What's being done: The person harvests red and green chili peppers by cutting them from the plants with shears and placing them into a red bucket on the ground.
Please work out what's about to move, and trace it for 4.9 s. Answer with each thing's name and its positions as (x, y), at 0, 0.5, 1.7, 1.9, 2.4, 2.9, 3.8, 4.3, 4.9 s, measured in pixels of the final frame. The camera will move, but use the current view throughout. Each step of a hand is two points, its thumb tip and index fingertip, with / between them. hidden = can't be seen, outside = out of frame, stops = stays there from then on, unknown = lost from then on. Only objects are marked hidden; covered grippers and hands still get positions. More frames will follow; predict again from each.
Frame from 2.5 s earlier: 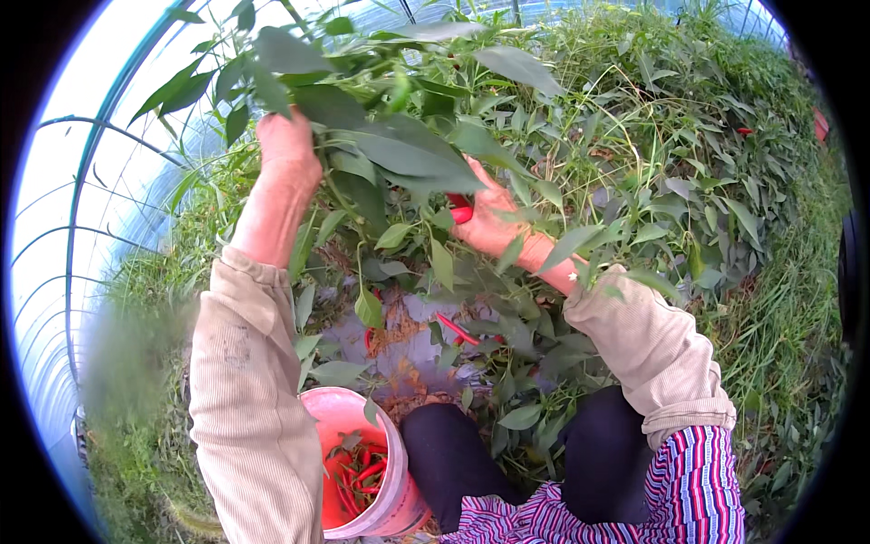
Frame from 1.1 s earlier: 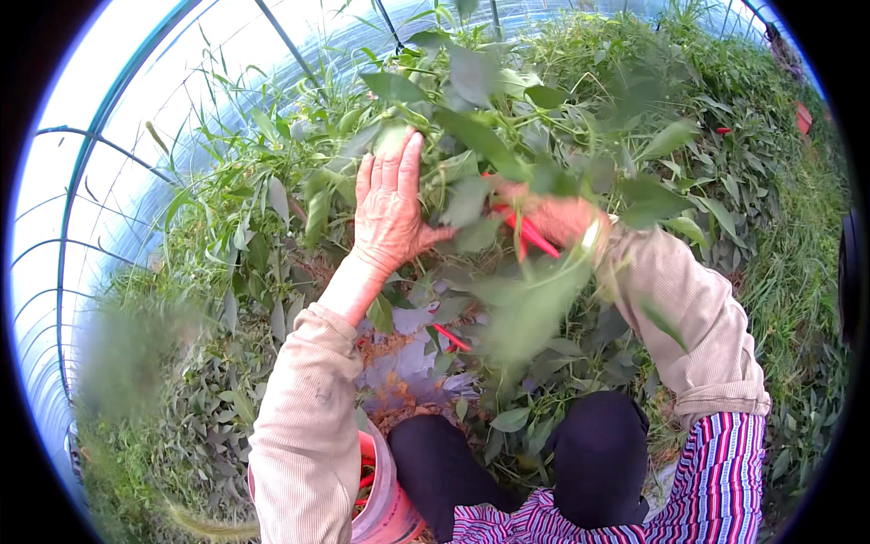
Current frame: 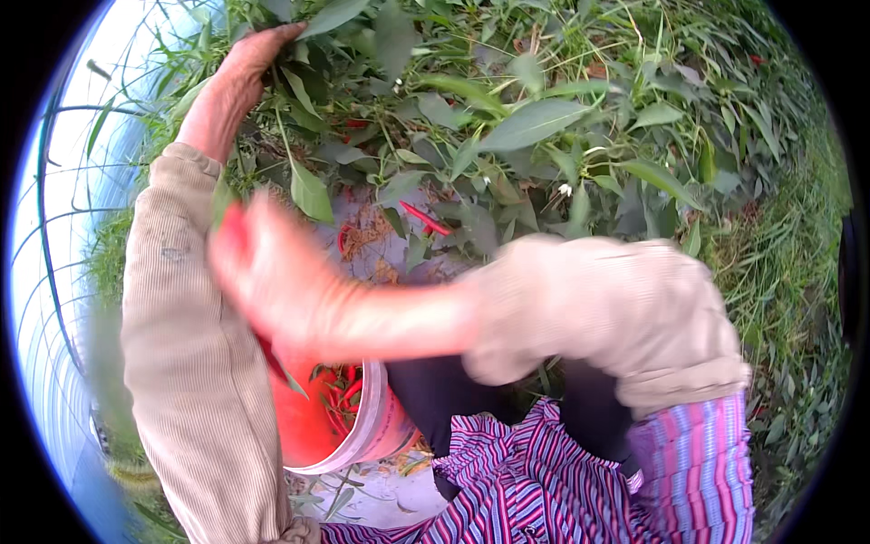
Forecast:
leafy chili plant: (333, 61) (317, 94) (342, 15) outside outside (426, 19) (285, 81) (256, 34) (352, 58)
handful of red chili peppers: hidden hidden (375, 88) (349, 67) (392, 35) (573, 103) (478, 201) (447, 233) (442, 174)
left hand: (299, 26)/(300, 36) (278, 32)/(281, 37) (367, 13)/(388, 15) outside outside (406, 6)/outside outside (280, 10)/(283, 7) (303, 43)/(305, 36)
right hand: (236, 269)/(255, 255) (518, 237)/(527, 204) outside outside outside (469, 27)/(482, 53) (463, 219)/(485, 209) (463, 237)/(444, 235) (454, 48)/(426, 37)

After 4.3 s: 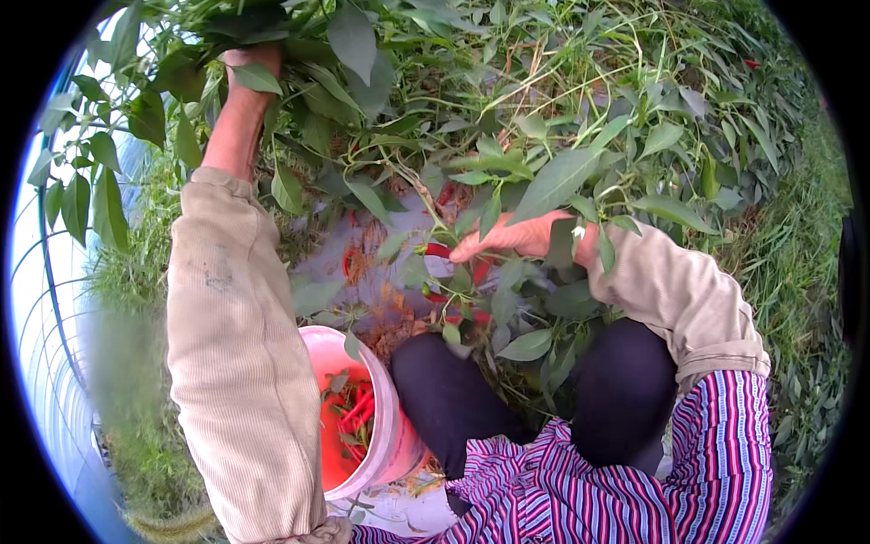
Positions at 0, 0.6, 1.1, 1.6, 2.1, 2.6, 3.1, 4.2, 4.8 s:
leafy chili plant: (258, 54) (357, 82) (381, 59) (359, 57) (324, 19) (268, 34) (357, 38) (309, 10) (261, 40)
handful of red chili peppers: (455, 258) (450, 200) (444, 135) (419, 112) (495, 150) (555, 188) (501, 190) hidden hidden
left hand: (283, 31)/(285, 27) (306, 65)/(308, 58) (343, 88)/(345, 77) (337, 97)/(341, 83) (338, 37)/(337, 22) (303, 43)/(295, 33) (388, 58)/(394, 46) (316, 22)/(318, 19) (266, 55)/(283, 49)
right hand: (472, 263)/(452, 260) (463, 72)/(432, 60) (544, 104)/(507, 84) (461, 46)/(423, 25) (508, 104)/(521, 116) (562, 131)/(532, 120) (554, 106)/(515, 110) (487, 162)/(494, 165) (403, 99)/(397, 89)

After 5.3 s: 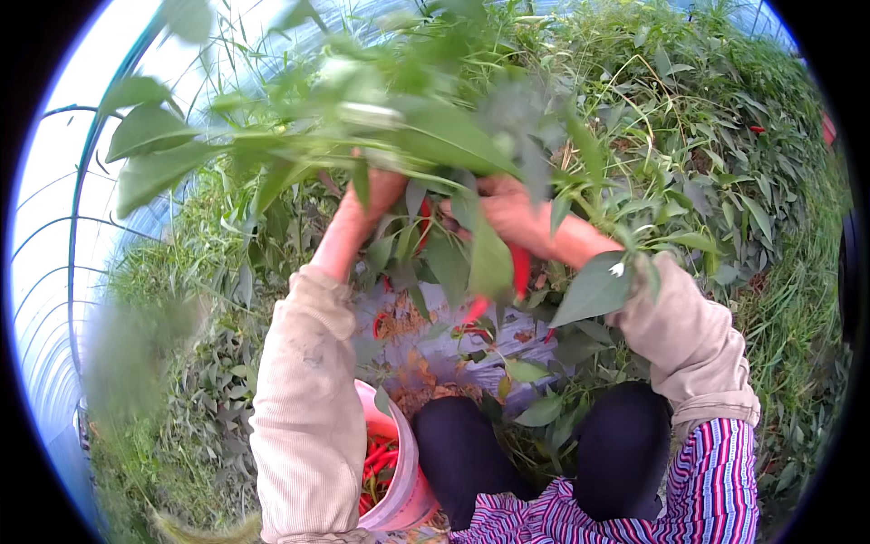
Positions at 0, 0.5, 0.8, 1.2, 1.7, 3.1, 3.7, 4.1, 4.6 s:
leafy chili plant: (374, 122) (490, 126) (429, 77) (426, 91) (451, 108) (424, 138) (324, 114) (333, 162) (333, 175)
handful of red chili peppers: (506, 272) (585, 395) (577, 314) (537, 205) (528, 216) (481, 237) (348, 377) hidden hidden
left hand: (400, 149)/(410, 138) (480, 149)/(466, 135) (446, 108)/(434, 93) (441, 126)/(449, 126) (469, 171)/(461, 144) (418, 165)/(404, 136) (366, 97)/(378, 100) (341, 117)/(350, 112) (335, 119)/(341, 113)
right hand: (451, 206)/(448, 204) (526, 359)/(522, 358) (533, 256)/(539, 269) (494, 133)/(486, 144) (493, 170)/(481, 171) (451, 206)/(448, 204) (344, 309)/(359, 313) (430, 358)/(429, 351) (486, 351)/(467, 325)

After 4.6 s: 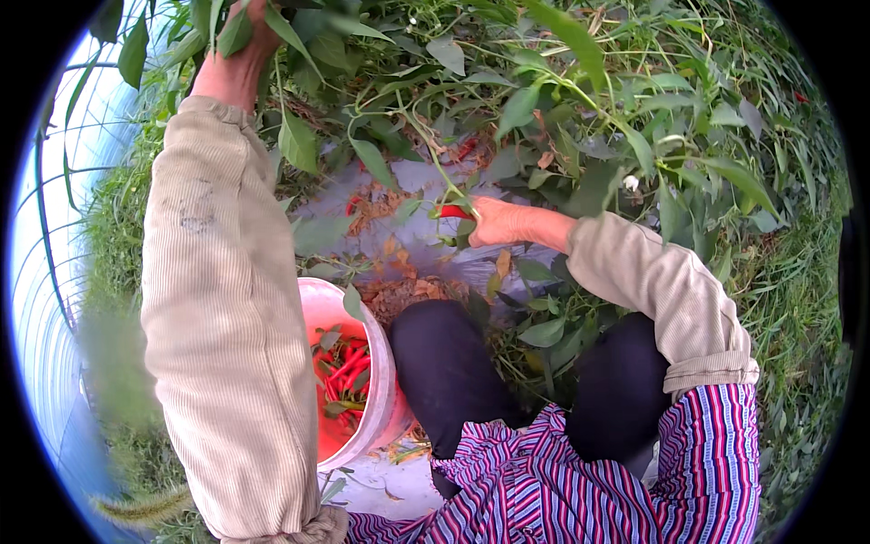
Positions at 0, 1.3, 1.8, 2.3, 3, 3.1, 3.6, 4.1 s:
leafy chili plant: (285, 34) (323, 15) (320, 20) (350, 51) (414, 72) (378, 70) (317, 38) (317, 50)
handful of red chili peppers: (455, 212) (691, 346) (567, 269) (478, 63) (488, 113) (482, 167) (344, 366) hidden
left hand: outside outside outside (282, 22)/(284, 7) outside outside outside outside
right hand: (477, 244)/(456, 211) (635, 273)/(620, 289) (506, 206)/(512, 223) (371, 45)/(401, 66) (399, 45)/(415, 79) (407, 95)/(420, 137) (356, 339)/(353, 320) (566, 209)/(574, 211)

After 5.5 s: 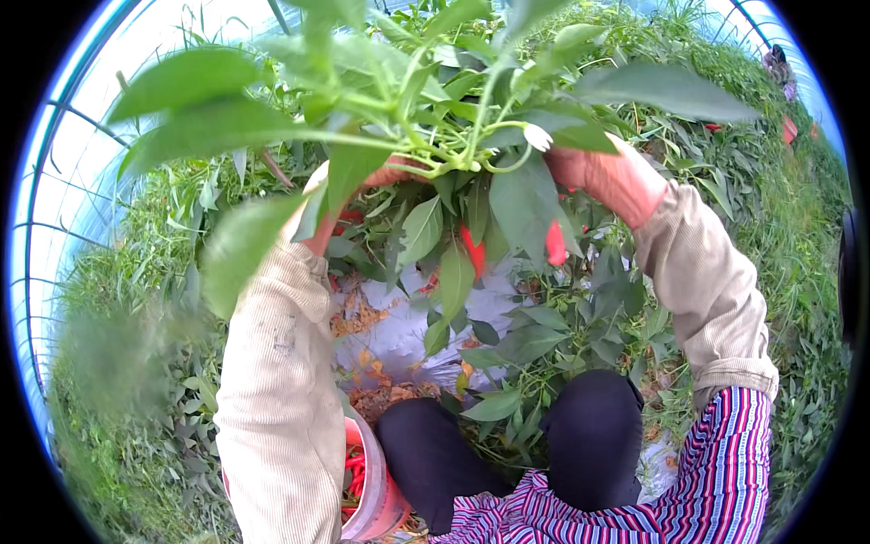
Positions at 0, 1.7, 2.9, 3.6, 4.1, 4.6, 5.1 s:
leafy chili plant: (428, 129) (440, 80) (463, 96) (477, 105) (462, 101) (369, 97) (380, 94)
handful of red chili peppers: (555, 241) (497, 203) (543, 278) (594, 174) (558, 276) (547, 281) (477, 237)
left hand: (436, 142)/(437, 135) (403, 98)/(390, 99) (438, 116)/(424, 100) (478, 154)/(456, 116) (446, 118)/(426, 112) (380, 83)/(364, 73) (397, 111)/(375, 85)
right hand: (492, 112)/(474, 133) (508, 209)/(510, 203) (490, 214)/(495, 230) (515, 113)/(520, 134) (472, 233)/(474, 247) (537, 207)/(530, 214) (455, 175)/(459, 164)

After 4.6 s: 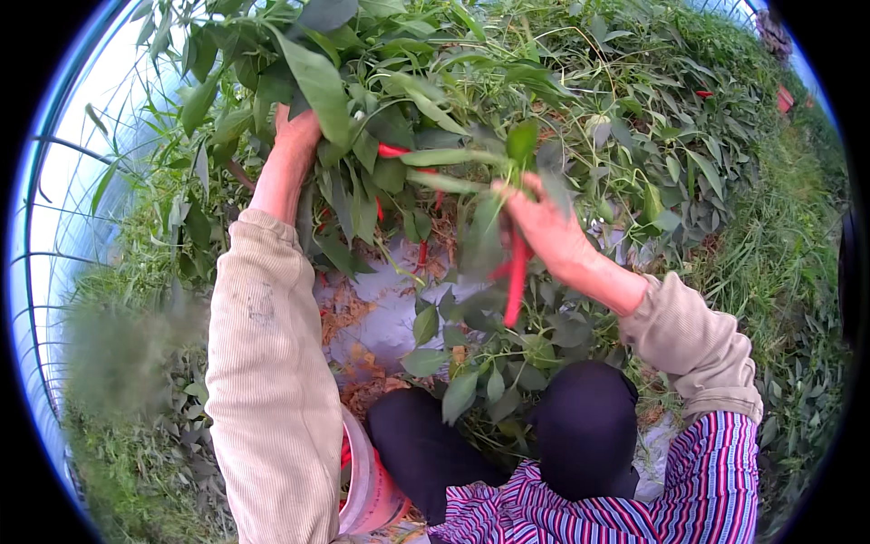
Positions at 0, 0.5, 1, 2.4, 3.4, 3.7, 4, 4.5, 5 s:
leafy chili plant: (326, 95) (337, 91) (363, 96) (291, 101) (298, 125) (329, 126) (411, 123) (294, 108) (295, 104)
handful of red chili peppers: (514, 269) (437, 228) (433, 217) (371, 247) (415, 227) (462, 266) (543, 350) (524, 254) (400, 182)
left hand: (335, 81)/(320, 72) (354, 106)/(333, 82) (366, 91)/(345, 78) (295, 81)/(299, 81) (286, 132)/(291, 137) (320, 142)/(326, 133) (379, 134)/(360, 127) (290, 106)/(291, 102) (298, 118)/(297, 111)
right hand: (497, 192)/(494, 199) (407, 167)/(414, 155) (372, 176)/(378, 164) (345, 189)/(353, 189) (360, 181)/(353, 186) (395, 228)/(389, 222) (462, 304)/(456, 291) (515, 187)/(501, 176) (380, 134)/(394, 118)

